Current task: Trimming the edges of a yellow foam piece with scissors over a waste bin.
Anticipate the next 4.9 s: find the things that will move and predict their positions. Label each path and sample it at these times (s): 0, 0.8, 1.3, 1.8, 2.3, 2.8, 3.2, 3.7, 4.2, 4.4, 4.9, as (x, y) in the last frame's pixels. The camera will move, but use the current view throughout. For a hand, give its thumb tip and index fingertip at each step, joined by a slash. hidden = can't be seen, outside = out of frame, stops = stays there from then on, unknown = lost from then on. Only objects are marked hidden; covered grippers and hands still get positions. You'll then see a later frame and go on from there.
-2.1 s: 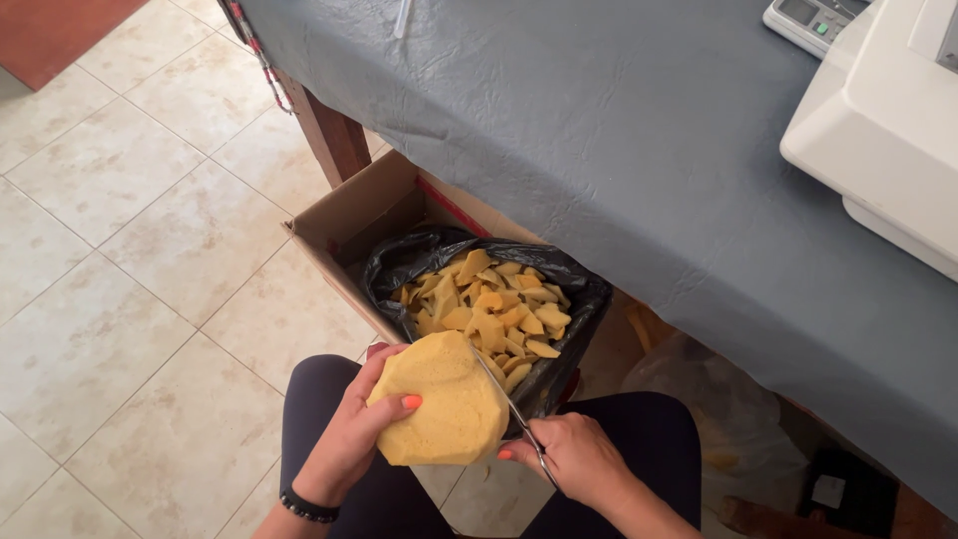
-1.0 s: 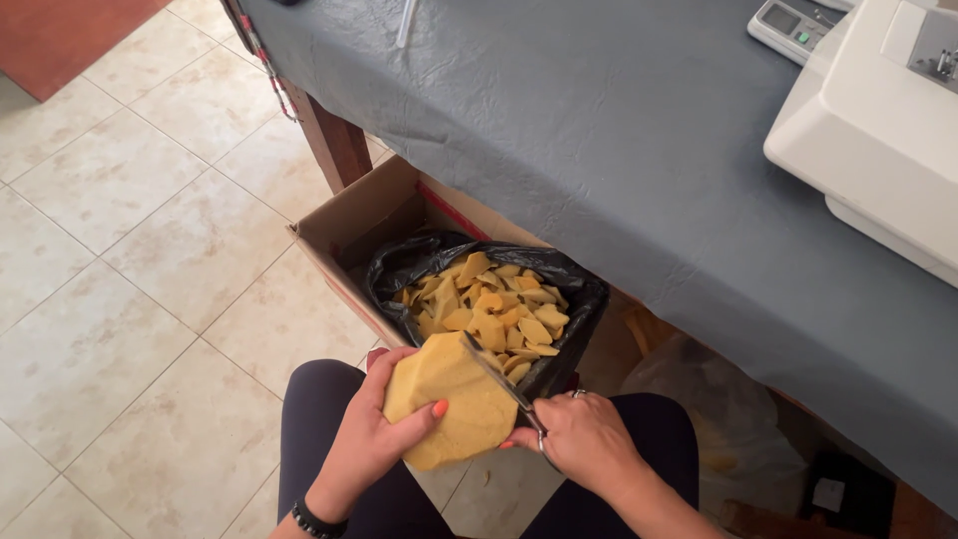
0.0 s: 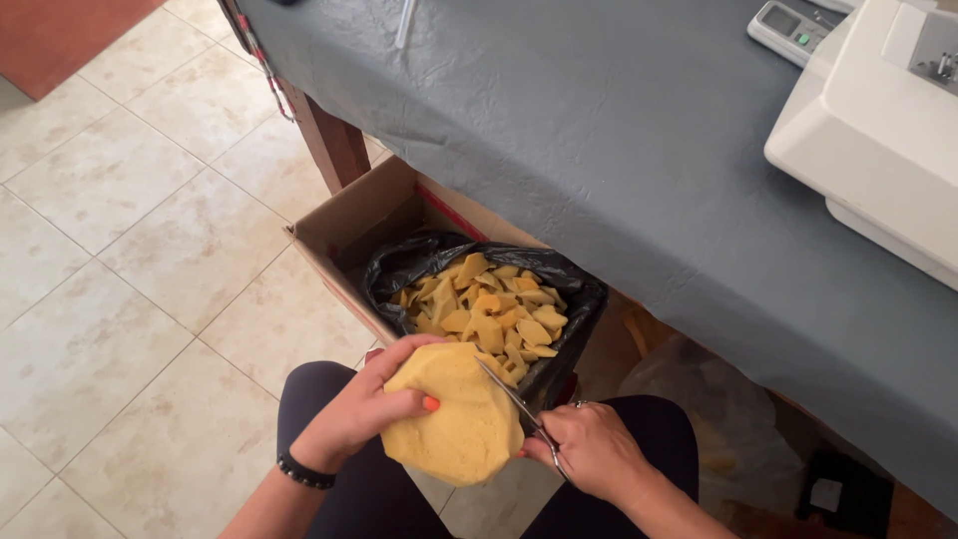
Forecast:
yellow foam piece: (454, 413) (441, 415) (527, 434) (584, 447) (632, 437) (654, 425) (653, 435) (591, 435) (475, 427) (438, 431) (453, 426)
metal scissors: (531, 418) (556, 412) (624, 450) (678, 481) (723, 484) (740, 478) (733, 491) (687, 466) (578, 378) (557, 422) (534, 437)
cardboard waste box with black liner and foam scraps: (440, 287) (440, 287) (440, 287) (440, 287) (440, 287) (436, 294) (471, 312) stops
left hand: (430, 400)/(452, 352) (421, 444)/(407, 362) (515, 341)/(544, 318) (518, 359)/(521, 352) (536, 367)/(544, 301) (439, 398)/(454, 400) (469, 407)/(475, 415) (459, 470)/(494, 401) (448, 449)/(445, 342) (417, 450)/(407, 349) (437, 444)/(436, 365)
right hand: (515, 450)/(566, 446) (531, 482)/(527, 408) unknown

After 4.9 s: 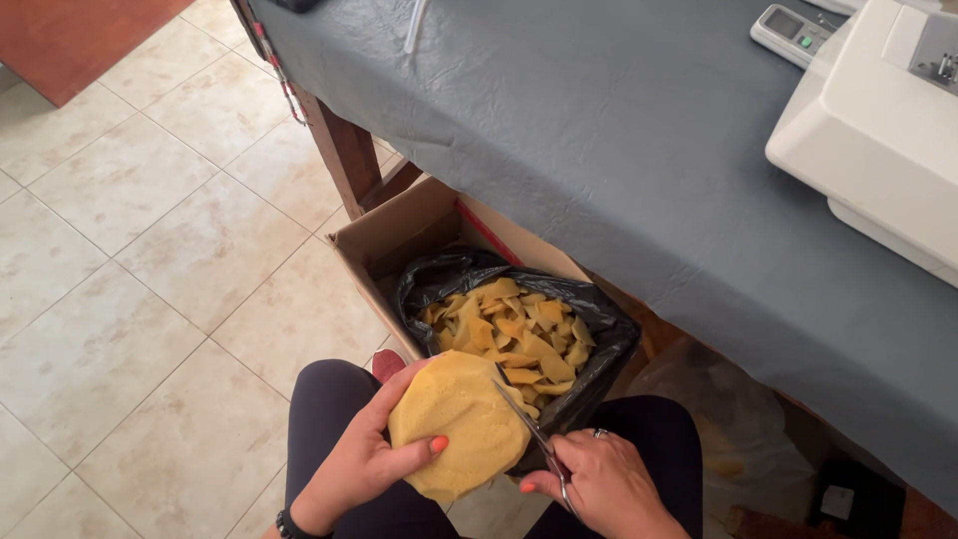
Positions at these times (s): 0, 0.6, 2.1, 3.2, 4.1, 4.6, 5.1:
yellow foam piece: (458, 424) (448, 434) (462, 448) (453, 429) (474, 451) (469, 457) (472, 475)
metal scissors: (539, 437) (554, 444) (558, 465) (553, 443) (541, 453) (547, 461) (544, 465)
left hand: (443, 441)/(442, 364) (425, 452)/(424, 364) (433, 464)/(451, 380) (429, 432)/(427, 377) (458, 438)/(468, 390) (457, 428)/(471, 386) (469, 450)/(486, 408)
right hand: (520, 488)/(572, 476) (542, 486)/(580, 499) (541, 521)/(582, 490) (542, 494)/(571, 506) (525, 503)/(572, 483) (529, 499)/(580, 493) (537, 522)/(575, 496)

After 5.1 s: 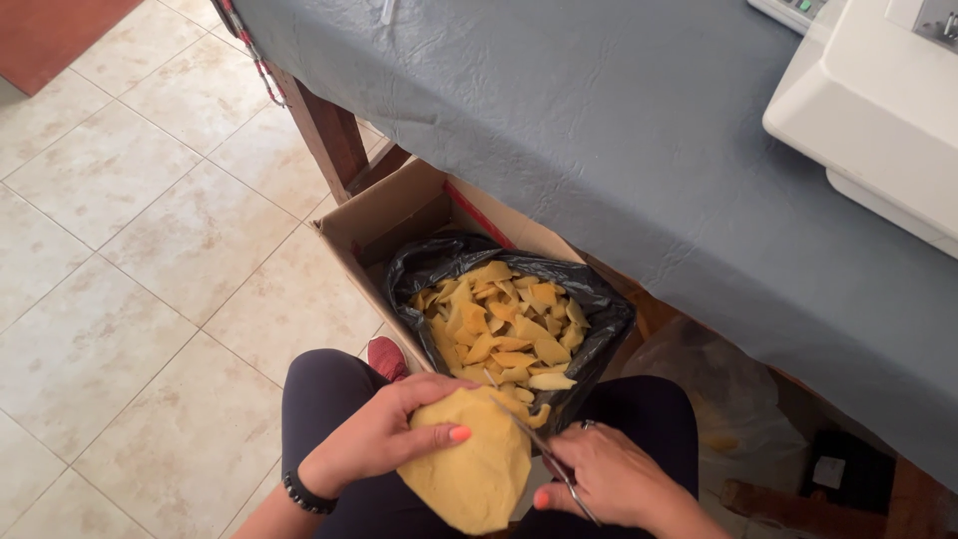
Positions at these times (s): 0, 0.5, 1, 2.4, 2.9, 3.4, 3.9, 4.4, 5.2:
yellow foam piece: (467, 457) (466, 432) (453, 425) (465, 418) (461, 416) (457, 427) (467, 430) (462, 435) (423, 418)
metal scissors: (540, 445) (542, 429) (555, 436) (538, 421) (545, 419) (547, 440) (535, 439) (535, 442) (584, 432)
left hand: (464, 432)/(480, 390) (457, 414)/(466, 355) (454, 407)/(447, 356) (461, 411)/(457, 350) (451, 396)/(447, 351) (437, 412)/(448, 347) (450, 407)/(462, 358) (446, 398)/(462, 358) (404, 416)/(402, 369)
right hand: (534, 501)/(572, 474) (527, 469)/(579, 460) (531, 495)/(573, 461) (519, 463)/(567, 449) (529, 465)/(576, 464) (528, 499)/(566, 465) (514, 477)/(548, 470) (514, 480)/(560, 480) (570, 501)/(581, 506)

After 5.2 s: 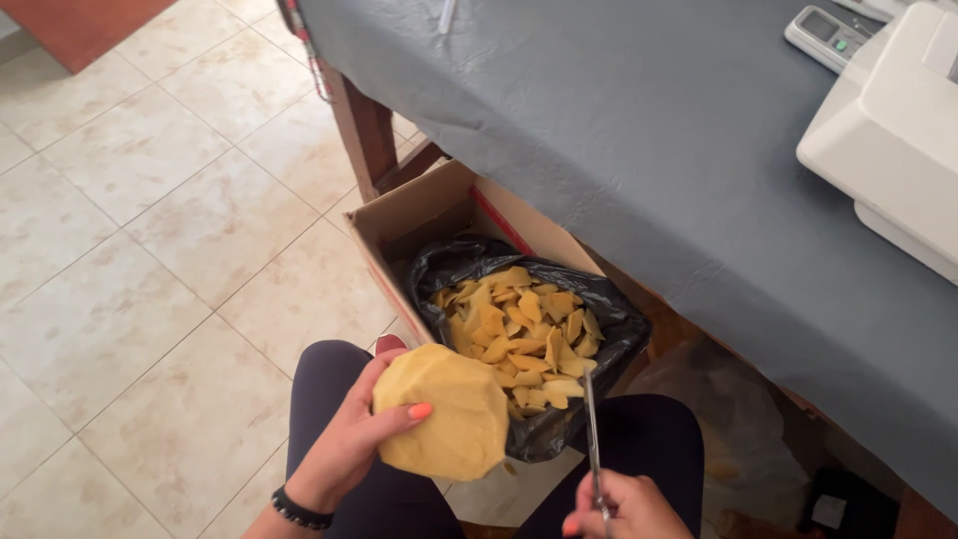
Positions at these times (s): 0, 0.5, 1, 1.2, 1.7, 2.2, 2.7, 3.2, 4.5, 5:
yellow foam piece: (442, 412) (464, 424) (478, 419) (475, 408) (459, 413) (461, 431) (477, 426) (462, 426) (460, 426) (470, 417)
metal scissors: (593, 442) (552, 433) (544, 424) (546, 419) (546, 439) (555, 435) (542, 426) (557, 432) (537, 454) (540, 438)
left hand: (425, 408)/(423, 364) (442, 420)/(435, 349) (462, 412)/(466, 365) (459, 396)/(465, 351) (436, 405)/(449, 350) (439, 427)/(459, 372) (456, 423)/(475, 381) (439, 427)/(457, 372) (432, 430)/(440, 375) (436, 404)/(447, 360)
right hand: (575, 509)/(586, 514) (561, 515)/(565, 491) (523, 481)/(568, 462) (532, 467)/(566, 473) (525, 503)/(568, 466) (537, 504)/(586, 472) (529, 487)/(577, 467) (553, 496)/(573, 478) (518, 517)/(551, 475) (522, 485)/(561, 484)

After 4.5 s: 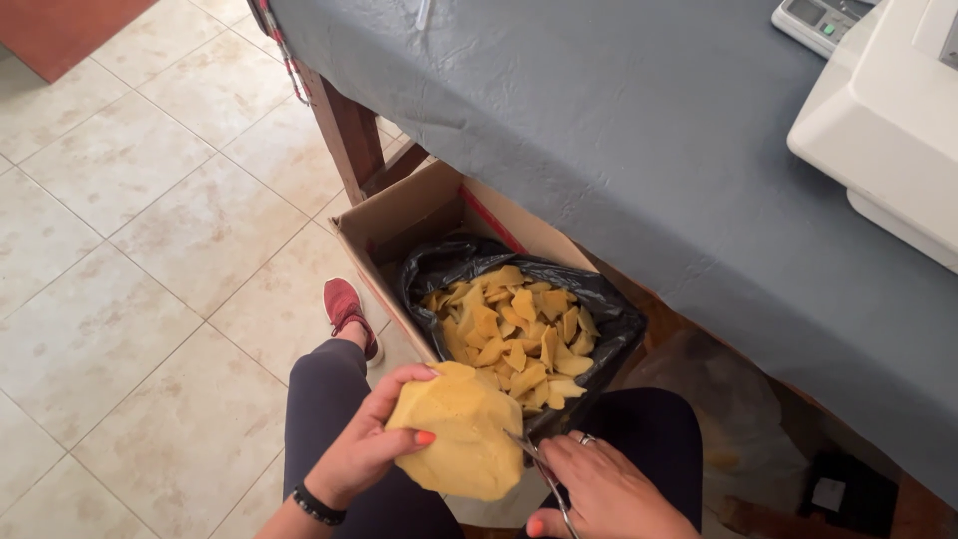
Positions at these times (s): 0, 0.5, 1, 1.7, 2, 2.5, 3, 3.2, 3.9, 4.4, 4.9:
yellow foam piece: (457, 431) (467, 421) (472, 437) (466, 432) (480, 445) (487, 425) (492, 447) (495, 441) (417, 421) (493, 460) (484, 442)
metal scissors: (536, 455) (539, 437) (537, 433) (548, 427) (539, 424) (565, 415) (546, 417) (562, 422) (589, 411) (597, 419) (602, 413)
left hand: (428, 436)/(434, 380) (431, 410)/(441, 363) (446, 420)/(463, 382) (449, 416)/(446, 374) (465, 427)/(470, 383) (479, 409)/(472, 360) (491, 427)/(491, 369) (495, 410)/(487, 368) (391, 431)/(396, 342) (460, 534)/(498, 522) (442, 491)/(438, 375)
right hand: (518, 521)/(551, 475) (522, 486)/(561, 483) (523, 489)/(564, 463) (538, 490)/(579, 457) (533, 491)/(571, 443) (559, 469)/(604, 458) (552, 485)/(581, 436) (563, 462)/(598, 450) (584, 472)/(593, 466) (556, 453)/(539, 417) (540, 442)/(546, 405)

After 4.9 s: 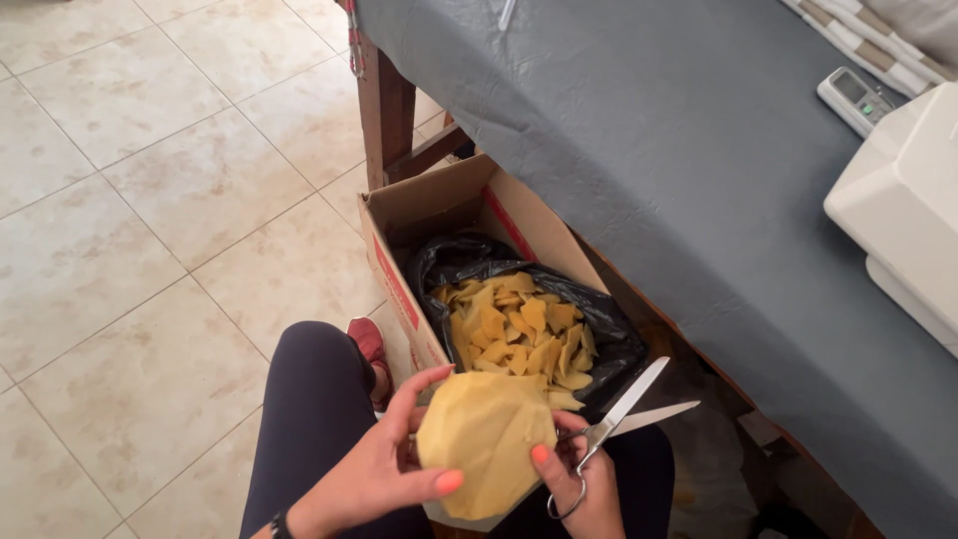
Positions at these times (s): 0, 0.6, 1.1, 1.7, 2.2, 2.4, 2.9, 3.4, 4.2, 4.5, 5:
yellow foam piece: (486, 443) (480, 441) (459, 419) (457, 440) (463, 435) (468, 445) (463, 418) (448, 418) (467, 430) (456, 420) (484, 441)
metal scissors: (599, 433) (550, 448) (553, 441) (536, 450) (532, 458) (533, 454) (537, 451) (549, 441) (533, 448) (546, 444) (533, 437)
left hand: (456, 482)/(455, 370) (463, 474)/(455, 392) (442, 438)/(433, 367) (422, 454)/(441, 387) (450, 434)/(451, 380) (458, 451)/(462, 393) (449, 413)/(457, 367) (424, 420)/(439, 361) (445, 410)/(462, 374) (440, 404)/(455, 365) (478, 443)/(481, 394)
right hand: (535, 452)/(542, 417) (511, 499)/(566, 481) (530, 481)/(560, 490) (507, 503)/(558, 483) (509, 501)/(545, 500) (506, 505)/(554, 489) (513, 490)/(548, 503) (533, 506)/(564, 487) (508, 489)/(552, 489) (524, 490)/(560, 492) (502, 501)/(554, 453)

